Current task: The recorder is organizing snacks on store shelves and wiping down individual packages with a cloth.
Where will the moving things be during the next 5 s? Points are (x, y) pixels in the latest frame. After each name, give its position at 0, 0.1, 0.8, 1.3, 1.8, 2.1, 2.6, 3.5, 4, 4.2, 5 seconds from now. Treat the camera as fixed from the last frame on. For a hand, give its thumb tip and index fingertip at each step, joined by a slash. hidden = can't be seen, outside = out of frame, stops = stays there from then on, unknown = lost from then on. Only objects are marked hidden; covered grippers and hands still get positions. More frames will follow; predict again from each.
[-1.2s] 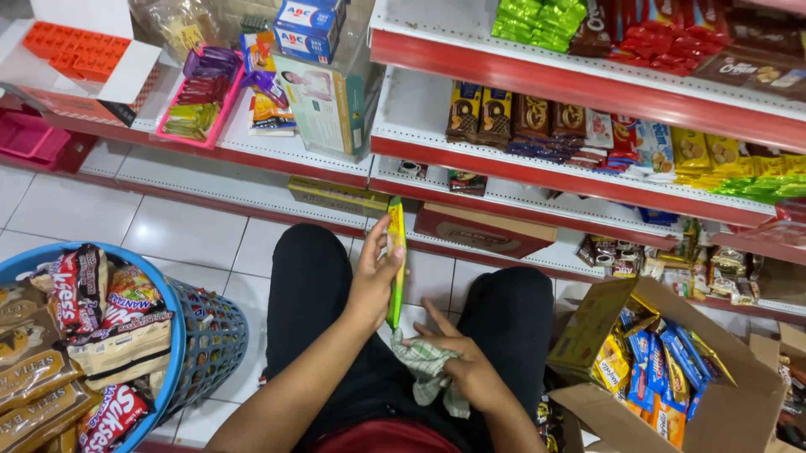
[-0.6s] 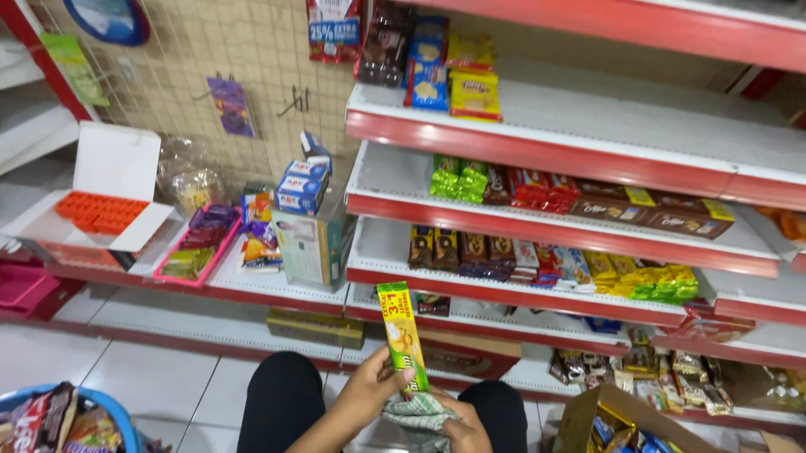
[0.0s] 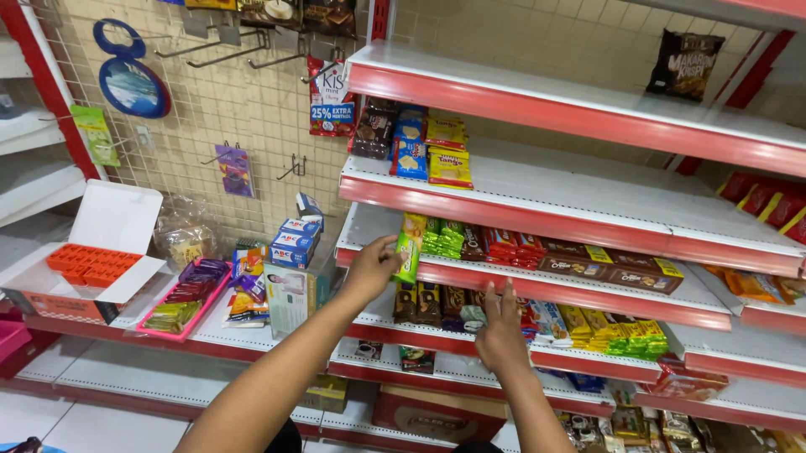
green checkered cloth: (461, 338) (469, 320) (475, 322) (481, 337) outside outside outside (445, 452) outside (385, 448) (386, 451)
yellow Gold biscuit pack: hidden hidden hidden hidden hidden hidden outside (413, 451) outside outside outside
left hand: (406, 260)/(399, 240) (410, 239)/(403, 221) (429, 202)/(414, 193) (465, 324)/(451, 306) outside/(535, 434) outside outside (418, 434)/(434, 443) outside/(381, 448) (357, 452)/outside (355, 451)/outside
right hand: (489, 329)/(492, 279) (487, 326)/(489, 280) (491, 330)/(491, 283) (494, 367)/(502, 336) outside outside outside outside outside/(431, 450) outside/(398, 433) outside/(402, 429)

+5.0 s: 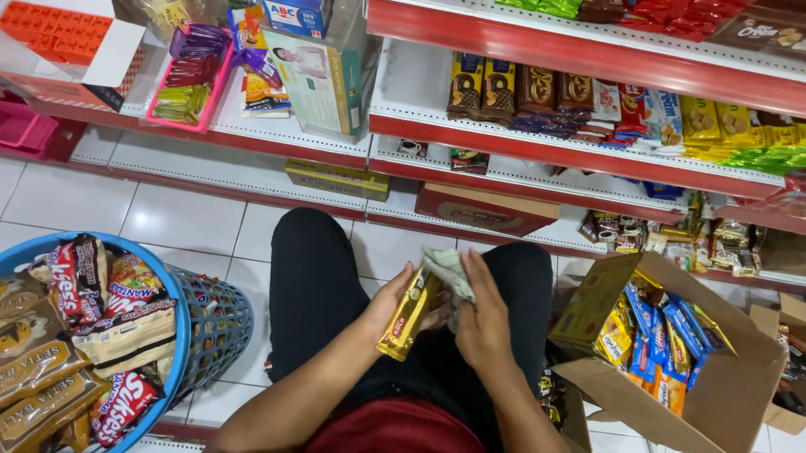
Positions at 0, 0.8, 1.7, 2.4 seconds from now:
green checkered cloth: (448, 274) (427, 306) (516, 155) (513, 154)
yellow Gold biscuit pack: (409, 313) (422, 221) outside outside
left hand: (410, 263)/(438, 272) (419, 231)/(422, 214) outside outside
right hand: (471, 299)/(467, 255) (455, 307)/(424, 275) (540, 155)/(572, 69) (538, 150)/(568, 65)

